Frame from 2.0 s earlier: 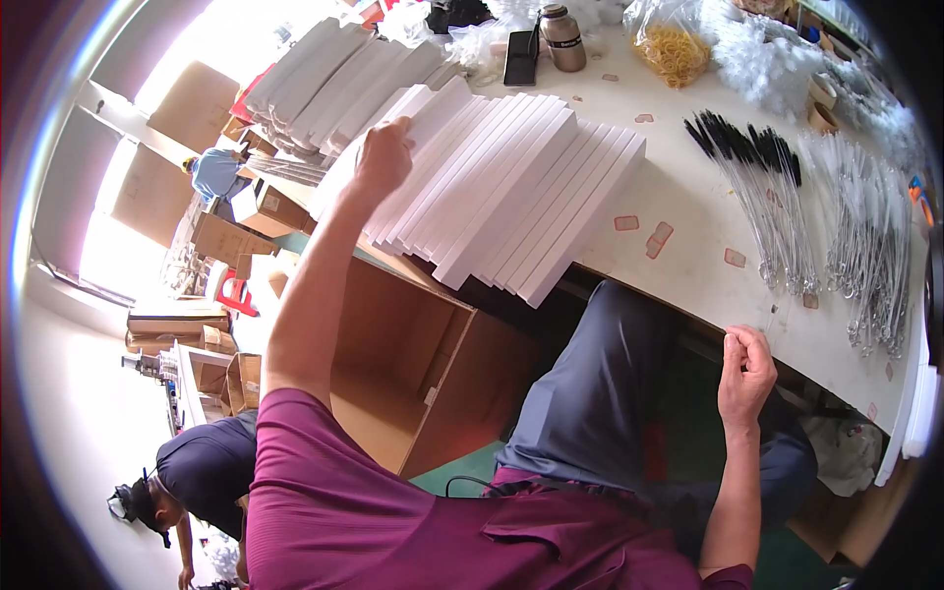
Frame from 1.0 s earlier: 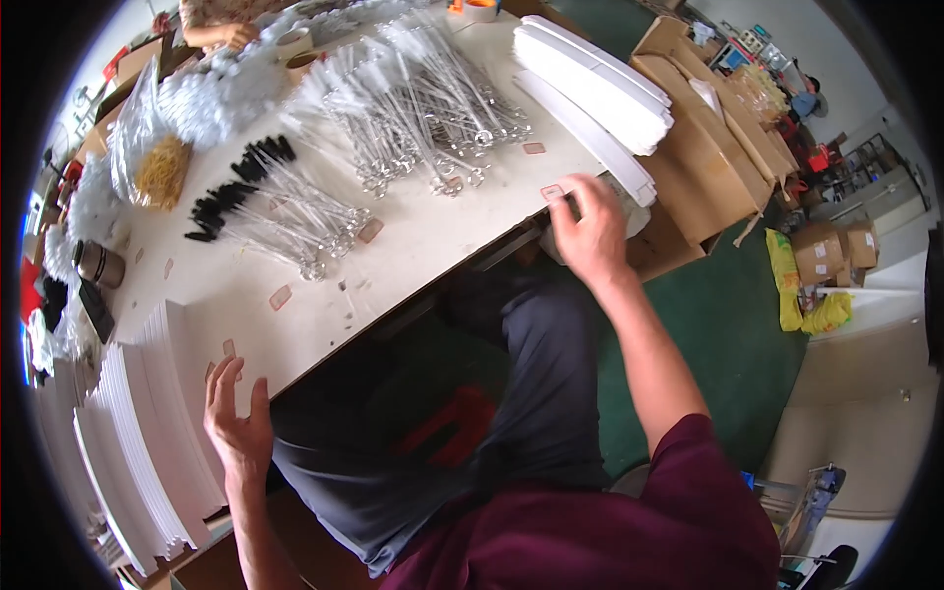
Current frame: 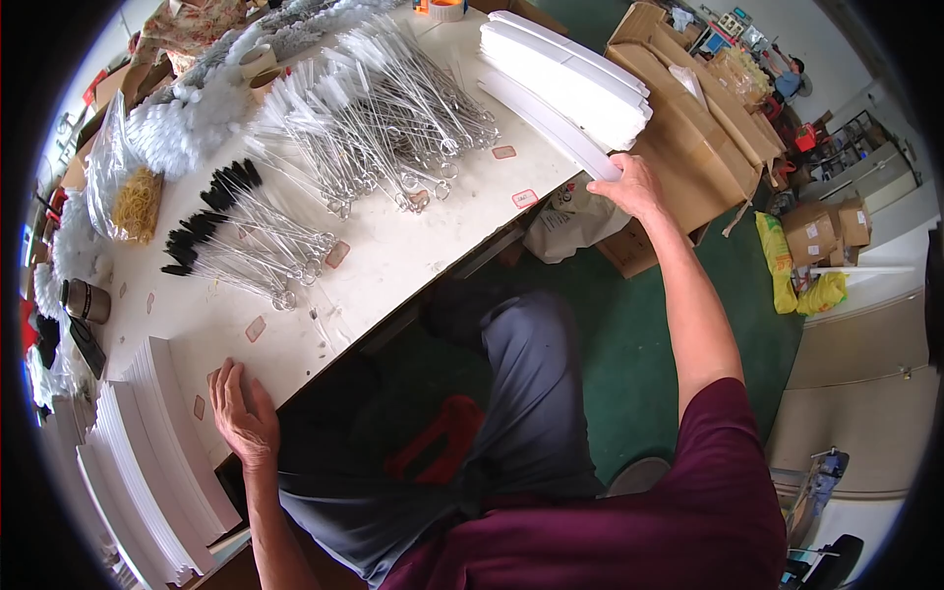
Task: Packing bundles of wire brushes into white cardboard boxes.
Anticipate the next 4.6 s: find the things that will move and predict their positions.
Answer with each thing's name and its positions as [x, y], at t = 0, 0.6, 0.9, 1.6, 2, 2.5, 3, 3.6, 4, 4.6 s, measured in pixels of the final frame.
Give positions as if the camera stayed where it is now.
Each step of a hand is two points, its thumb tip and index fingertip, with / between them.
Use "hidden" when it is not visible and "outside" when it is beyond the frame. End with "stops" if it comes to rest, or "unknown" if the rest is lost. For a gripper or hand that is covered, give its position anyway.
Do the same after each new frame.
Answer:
long white cardboard box: [556, 125] [558, 121] [540, 105] [317, 390] [313, 408] [313, 417] [323, 415] [329, 407] [330, 395] [300, 339]
left hand: [249, 385]/[236, 366] [248, 385]/[235, 367] [250, 384]/[238, 367] [376, 393]/[349, 329] [364, 394]/[344, 345] [362, 399]/[345, 353] [369, 402]/[354, 361] [379, 394]/[355, 351] [358, 405]/[331, 362] [314, 359]/[284, 321]
right hand: [591, 186]/[615, 158] [588, 175]/[608, 158] [585, 162]/[598, 145] [425, 375]/[378, 339] [430, 364]/[419, 323] [407, 371]/[408, 348] [415, 357]/[405, 368] [397, 386]/[367, 342] [392, 379]/[360, 336] [368, 307]/[339, 273]

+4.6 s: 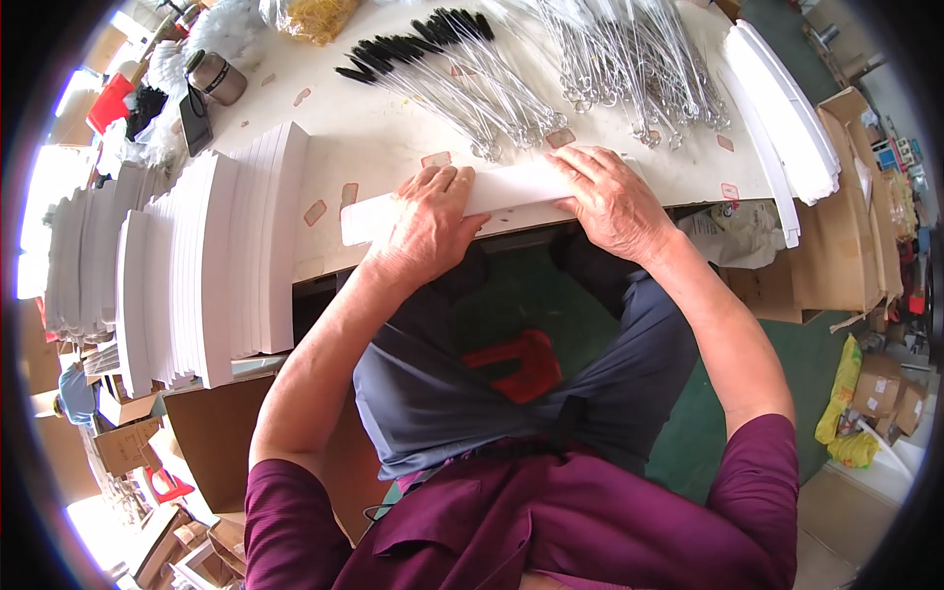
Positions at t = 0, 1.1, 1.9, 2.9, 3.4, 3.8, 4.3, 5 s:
long white cardboard box: [479, 195] [499, 207] [458, 336] [446, 390] stops
left hand: [477, 222]/[469, 171] [419, 252]/[394, 198] [488, 345]/[469, 292] [504, 354]/[495, 312] [504, 354]/[479, 297] [502, 357]/[481, 321] [498, 365]/[482, 324] [495, 364]/[476, 316]
right hand: [561, 202]/[552, 156] [597, 214]/[601, 162] [544, 306]/[553, 272] [511, 336]/[517, 300] [502, 325]/[495, 320] [497, 322]/[503, 325] [500, 323]/[506, 337] [483, 360]/[487, 316]

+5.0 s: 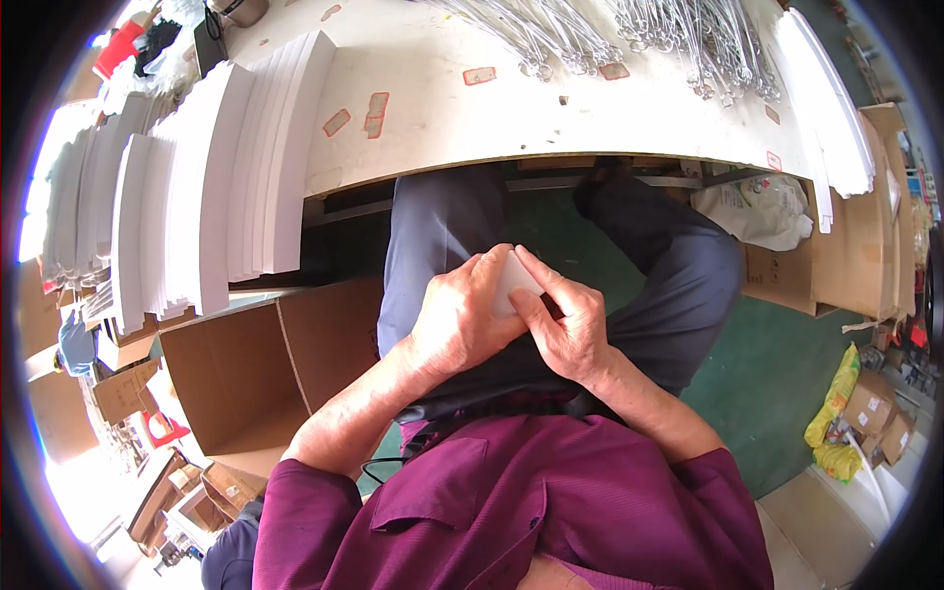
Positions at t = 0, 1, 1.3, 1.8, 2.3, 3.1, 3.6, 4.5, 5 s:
long white cardboard box: [465, 333] [204, 209] [143, 219] [128, 209] [372, 117] stops
bunch of black-tipped wire brushes: hidden hidden hidden hidden hidden hidden hidden [497, 3] outside
left hand: [521, 301]/[507, 246] [228, 229]/[210, 205] [153, 212]/[145, 204] [137, 197]/[130, 194] [378, 85]/[374, 92] [527, 66]/[490, 75] [504, 48]/[499, 63] [538, 30]/[524, 54] outside/[528, 10]
right hand: [511, 294]/[520, 247] [567, 146]/[567, 132] [570, 122]/[566, 115] [570, 127]/[569, 121] [554, 133]/[555, 126] [568, 64]/[575, 68] [587, 47]/[593, 57] [560, 61]/[560, 54] [537, 50]/[565, 3]

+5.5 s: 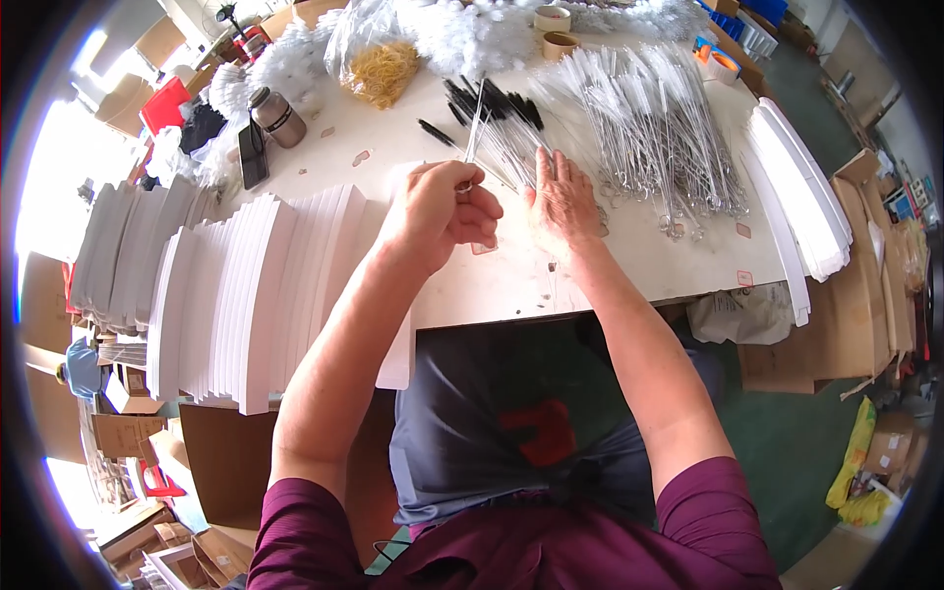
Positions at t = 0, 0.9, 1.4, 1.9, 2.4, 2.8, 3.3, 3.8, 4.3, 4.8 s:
bunch of black-tipped wire brushes: [475, 133] [313, 138] [295, 150] [546, 236] [633, 287] [638, 307] [630, 319] [630, 327] [639, 328] [646, 333]
left hand: [472, 167]/[479, 182] [252, 226]/[277, 249] [263, 268]/[288, 296] [488, 335]/[487, 361] [513, 343]/[530, 347] [505, 336]/[524, 334] [519, 356]/[544, 335] [514, 346]/[520, 356] [530, 360]/[537, 356] [543, 374]/[543, 394]
right hand: [525, 190]/[543, 149] [517, 180]/[557, 151] [525, 180]/[557, 152] [548, 251]/[512, 249] [641, 276]/[615, 267] [643, 297]/[620, 285] [646, 303]/[622, 294] [666, 309]/[644, 304] [672, 308]/[650, 302] [677, 308]/[650, 301]

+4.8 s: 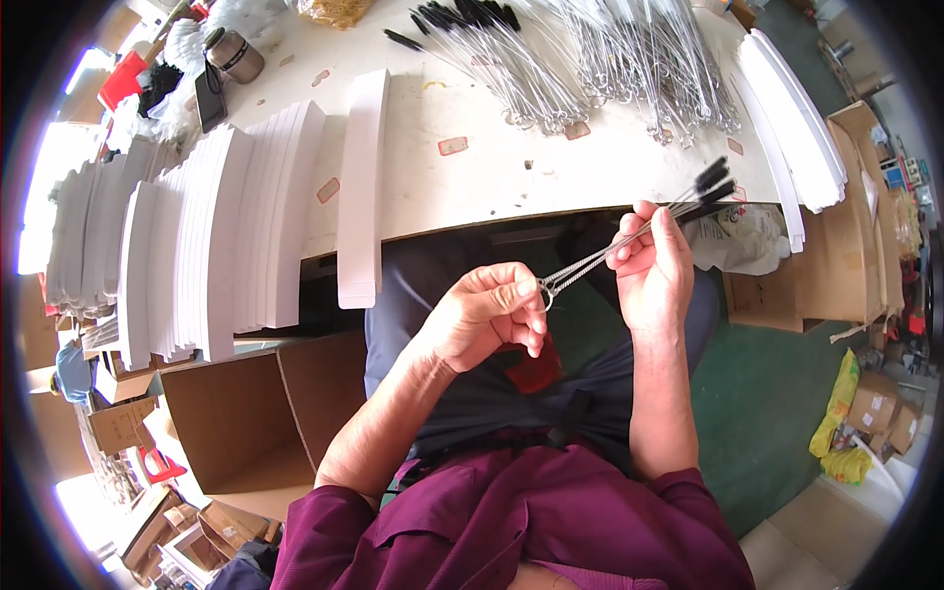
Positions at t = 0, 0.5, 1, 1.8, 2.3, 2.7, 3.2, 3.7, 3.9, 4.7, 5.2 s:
bunch of black-tipped wire brushes: [637, 235] [666, 220] [654, 212] [658, 232] [710, 183] [685, 156] [684, 153] [610, 85] [604, 86] [563, 215] [569, 238]
bunch of white-tipped wire brushes: hidden hidden hidden hidden hidden [573, 54] [556, 12] outside outside [563, 242] [570, 248]
left hand: [524, 279]/[525, 303] [544, 283]/[546, 298] [587, 314]/[587, 303] [572, 305]/[572, 317] [603, 195]/[593, 189] [590, 110]/[575, 109] [562, 50]/[551, 54] outside outside [486, 88]/[482, 102] [492, 134]/[485, 132]
right hand: [670, 212]/[639, 203] [691, 208]/[662, 200] [656, 220]/[626, 225] [660, 236]/[632, 233] [720, 161]/[699, 157] [691, 140]/[668, 146] [692, 140]/[668, 145] [607, 54]/[587, 63] [605, 56]/[586, 66] [572, 213]/[548, 244] [579, 247]/[554, 270]

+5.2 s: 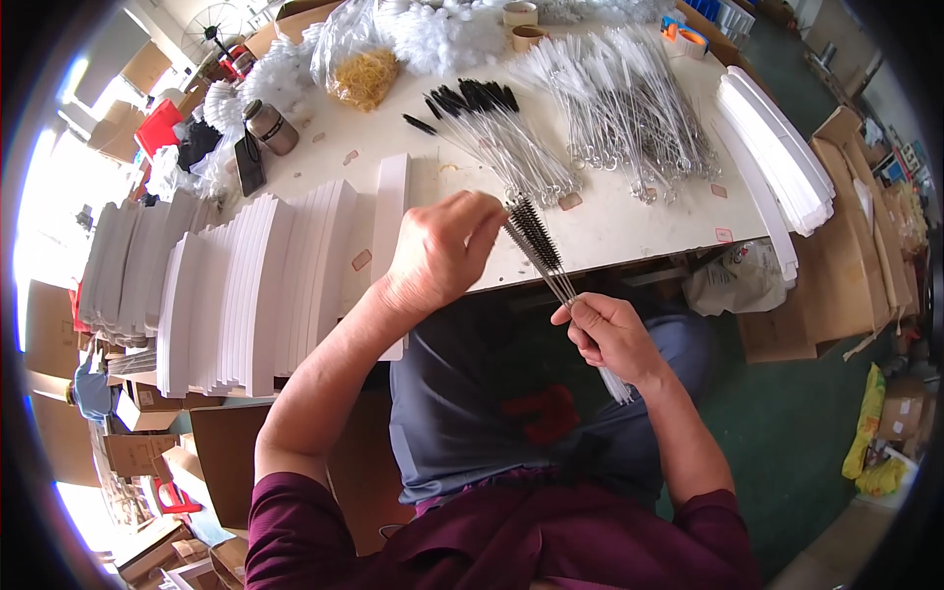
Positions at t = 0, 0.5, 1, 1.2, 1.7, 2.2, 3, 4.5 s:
long white cardboard box: [388, 251] [390, 251] [395, 239] [402, 230] [390, 215] [390, 233] [449, 263] [466, 379]
bunch of black-tipped wire brushes: [566, 296] [582, 307] [582, 317] [569, 325] [535, 364] [544, 355] hidden hidden
bunch of white-tipped wire brushes: [565, 305] [580, 313] [581, 323] [570, 331] [534, 367] [543, 359] hidden [567, 342]
left hand: [493, 214]/[488, 212] [432, 253]/[397, 237] [397, 252]/[393, 261] [397, 221]/[424, 228] [407, 210]/[414, 193] [413, 229]/[431, 221] [470, 278]/[501, 278] [526, 383]/[507, 347]
right hand: [574, 304]/[555, 326] [586, 314]/[573, 340] [582, 321]/[573, 348] [574, 333]/[568, 363] [535, 368]/[538, 396] [544, 357]/[549, 382] [523, 317]/[536, 334] [588, 317]/[580, 316]

